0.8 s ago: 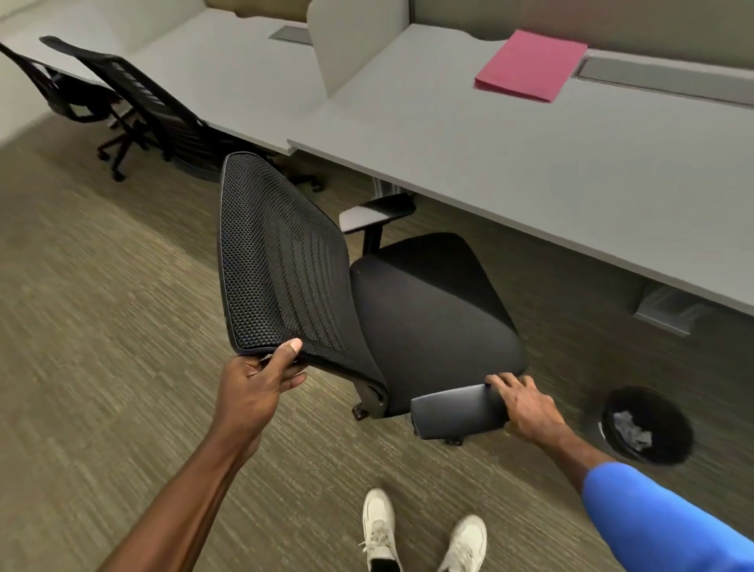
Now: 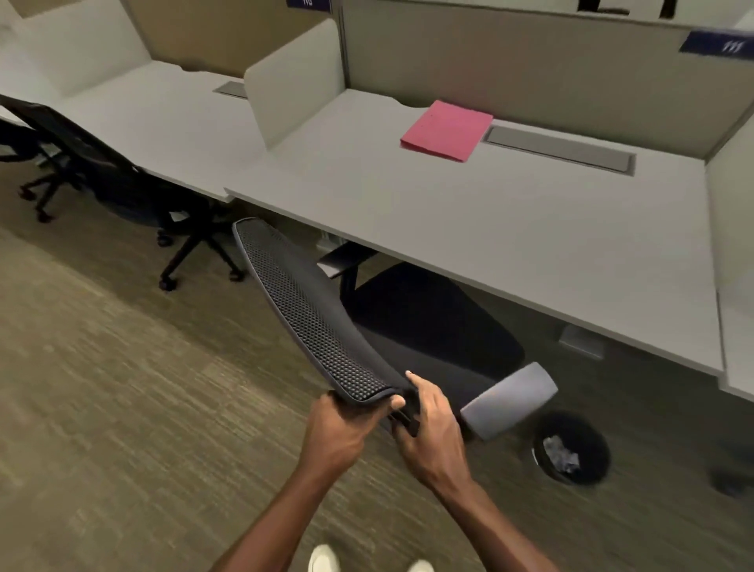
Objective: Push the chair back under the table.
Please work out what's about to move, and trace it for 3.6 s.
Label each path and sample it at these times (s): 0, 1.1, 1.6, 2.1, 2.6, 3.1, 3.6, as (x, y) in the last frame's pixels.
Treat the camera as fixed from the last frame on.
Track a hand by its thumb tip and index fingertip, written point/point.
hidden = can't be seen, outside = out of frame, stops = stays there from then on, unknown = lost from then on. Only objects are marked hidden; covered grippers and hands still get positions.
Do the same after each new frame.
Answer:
black mesh-back office chair: (383, 342) (391, 330) (393, 307) (426, 265) (434, 257) (419, 252) (407, 248)
left hand: (400, 400)/(390, 391) (311, 281)/(307, 281) (334, 256)/(327, 261) (365, 214)/(356, 222) (356, 203)/(354, 211) (361, 194)/(360, 207) (350, 187)/(348, 203)
right hand: (392, 413)/(410, 373) (433, 358)/(478, 353) (452, 315)/(491, 312) (468, 264)/(508, 260) (459, 262)/(500, 258) (509, 241)/(519, 253) (498, 239)/(503, 249)

